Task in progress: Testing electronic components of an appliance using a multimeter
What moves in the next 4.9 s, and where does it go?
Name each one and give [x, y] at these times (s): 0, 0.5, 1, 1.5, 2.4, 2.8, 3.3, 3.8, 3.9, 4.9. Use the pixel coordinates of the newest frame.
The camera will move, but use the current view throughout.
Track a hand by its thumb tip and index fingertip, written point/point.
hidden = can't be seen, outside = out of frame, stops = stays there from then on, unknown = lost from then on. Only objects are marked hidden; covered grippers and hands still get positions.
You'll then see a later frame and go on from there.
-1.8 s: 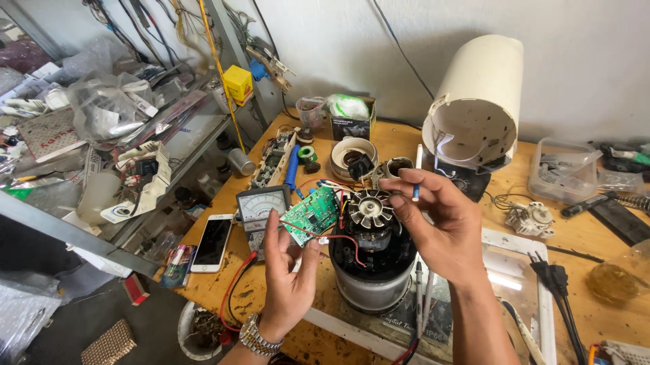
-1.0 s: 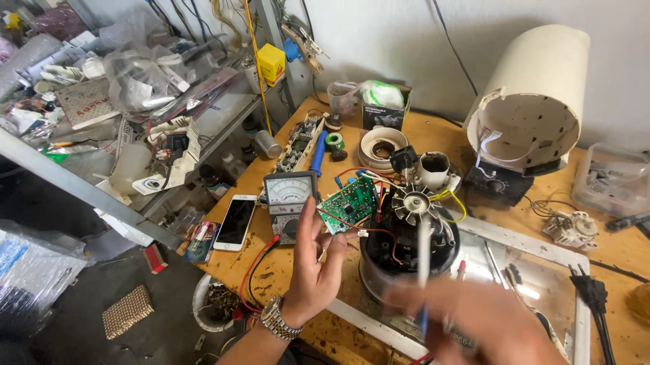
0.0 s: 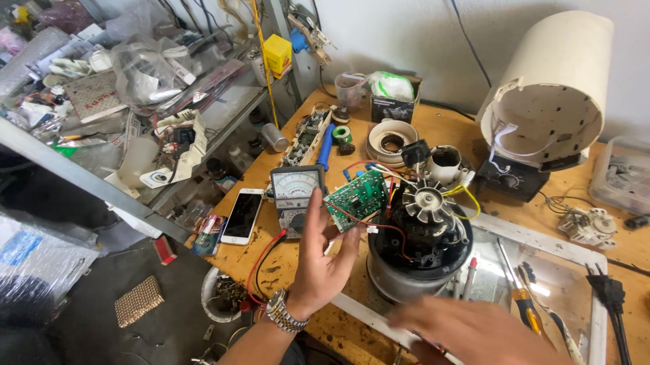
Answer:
left hand: [354, 235]/[318, 192] [347, 239]/[321, 194] [341, 231]/[317, 186] [338, 233]/[316, 189] [329, 233]/[316, 189] [329, 234]/[317, 189] [330, 235]/[317, 191] [333, 235]/[317, 189] [334, 235]/[317, 189] [328, 233]/[319, 193]
right hand: [404, 342]/[371, 311] [365, 298]/[338, 259] [356, 303]/[335, 265] [355, 305]/[333, 266] [358, 311]/[337, 281] [359, 312]/[337, 279] [360, 310]/[340, 282] [369, 321]/[338, 279] [365, 321]/[337, 281] [417, 336]/[422, 353]

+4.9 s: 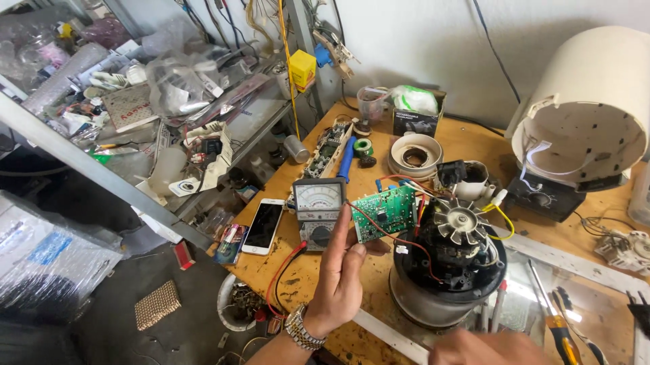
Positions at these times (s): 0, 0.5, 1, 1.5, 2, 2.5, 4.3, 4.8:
white cigarette with blue filter: hidden hidden [463, 328] [571, 285] outside outside hidden hidden
left hand: [354, 248]/[346, 208] [357, 246]/[346, 204] [354, 244]/[343, 204] [354, 245]/[343, 203] [355, 244]/[343, 203] [355, 245]/[343, 203] [356, 246]/[344, 207] [273, 206]/[278, 220]

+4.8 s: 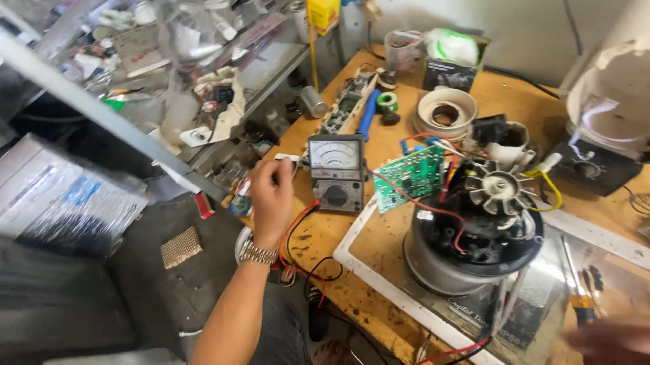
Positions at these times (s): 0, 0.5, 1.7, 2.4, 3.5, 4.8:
red-tipped multimeter probe: [513, 296] [513, 296] [571, 311] [554, 333] [513, 321] [436, 293]
black-tipped gray multimeter probe: [500, 301] hidden [544, 301] [562, 347] [468, 360] [349, 205]
left hand: [288, 162]/[293, 177] [341, 323]/[342, 310] [513, 342]/[523, 338] [474, 359]/[503, 335] outside/[456, 350] [383, 217]/[371, 185]

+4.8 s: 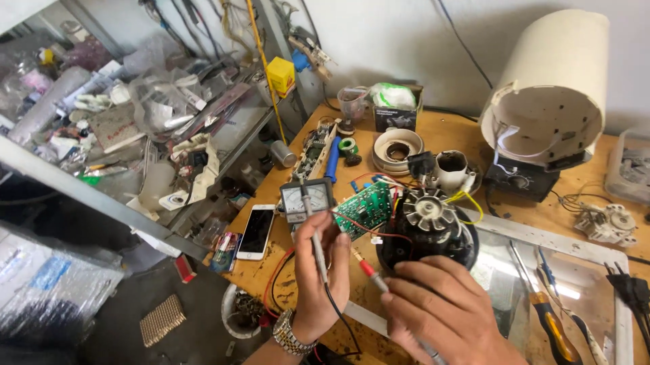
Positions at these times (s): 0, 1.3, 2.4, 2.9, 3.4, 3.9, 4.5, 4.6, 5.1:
red-tipped multimeter probe: [385, 290] [374, 281] [372, 276] stops
right hand: [389, 320]/[385, 300] [377, 301]/[380, 296] stops

